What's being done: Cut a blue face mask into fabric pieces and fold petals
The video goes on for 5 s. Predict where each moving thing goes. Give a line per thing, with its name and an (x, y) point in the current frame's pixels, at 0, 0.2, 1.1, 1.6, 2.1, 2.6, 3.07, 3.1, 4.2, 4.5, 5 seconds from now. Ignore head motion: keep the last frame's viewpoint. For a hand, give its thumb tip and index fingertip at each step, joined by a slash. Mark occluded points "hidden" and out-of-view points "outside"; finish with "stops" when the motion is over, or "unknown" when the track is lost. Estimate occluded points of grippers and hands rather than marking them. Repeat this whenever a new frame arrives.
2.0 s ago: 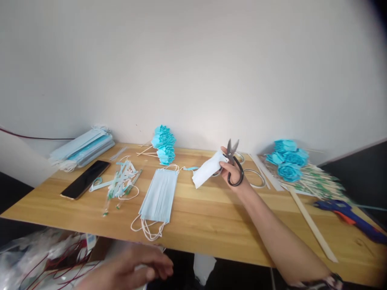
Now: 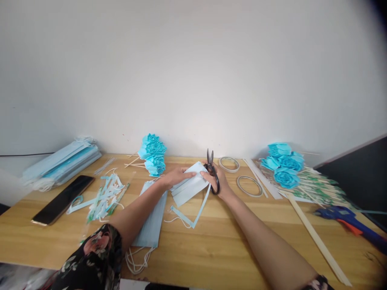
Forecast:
black-handled scissors: (212, 170) (213, 170) (215, 168) (218, 165) (212, 181) (219, 177) (216, 181) stops
light blue face mask: (190, 183) (189, 180) (187, 177) (181, 167) (180, 164) (186, 174) (185, 178) (185, 178) (183, 178) stops
left hand: (197, 173)/(198, 176) (195, 168)/(196, 173) (194, 168)/(193, 168) (185, 154)/(184, 158) (184, 149)/(183, 156) (196, 166)/(196, 165) (199, 170)/(196, 169) (199, 170)/(196, 169) (198, 171)/(197, 169) (196, 165)/(196, 165) (196, 165)/(195, 166)
right hand: (201, 172)/(201, 162) (203, 170)/(203, 161) (205, 168)/(207, 160) (216, 159)/(207, 156) (205, 180)/(195, 175) (210, 175)/(205, 177) (207, 181)/(202, 175) stops

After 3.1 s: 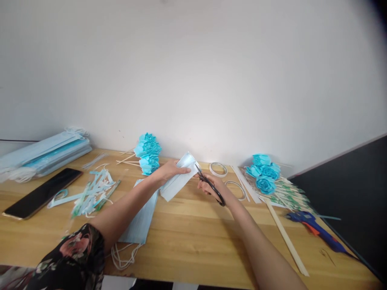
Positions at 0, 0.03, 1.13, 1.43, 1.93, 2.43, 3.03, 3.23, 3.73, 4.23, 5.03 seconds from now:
right hand: (199, 182)/(194, 177) (199, 182)/(194, 177) (199, 182)/(194, 177) (200, 182)/(195, 178) (199, 183)/(195, 179) (199, 184)/(194, 180) (199, 185)/(195, 180) (199, 184)/(194, 180) (198, 184)/(193, 181) (198, 183)/(195, 186) (197, 184)/(195, 185)

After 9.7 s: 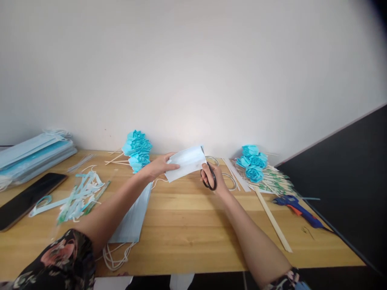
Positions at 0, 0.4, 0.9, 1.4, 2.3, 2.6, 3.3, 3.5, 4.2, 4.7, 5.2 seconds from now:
black-handled scissors: (207, 171) (204, 168) (198, 173) (197, 174) (194, 176) (195, 177) (198, 175) (197, 175) (196, 176) (193, 179) (192, 181)
light blue face mask: (186, 163) (182, 153) (194, 155) (184, 158) (168, 156) (172, 161) (176, 166) (176, 166) (170, 158) (164, 148) (169, 152)
left hand: (181, 166)/(183, 157) (167, 148)/(161, 139) (175, 152)/(180, 157) (180, 158)/(189, 173) (176, 152)/(174, 150) (181, 158)/(181, 160) (183, 162)/(183, 162) (183, 162)/(183, 161) (180, 157)/(178, 155) (175, 150)/(172, 148) (179, 154)/(176, 152)
right hand: (203, 162)/(204, 174) (203, 162)/(197, 167) (196, 167)/(187, 168) (194, 174)/(189, 173) (193, 173)/(184, 172) (194, 172)/(188, 180) (195, 170)/(193, 180) (195, 170)/(193, 180) (194, 171)/(191, 180) (188, 177)/(180, 174) (186, 179)/(179, 176)

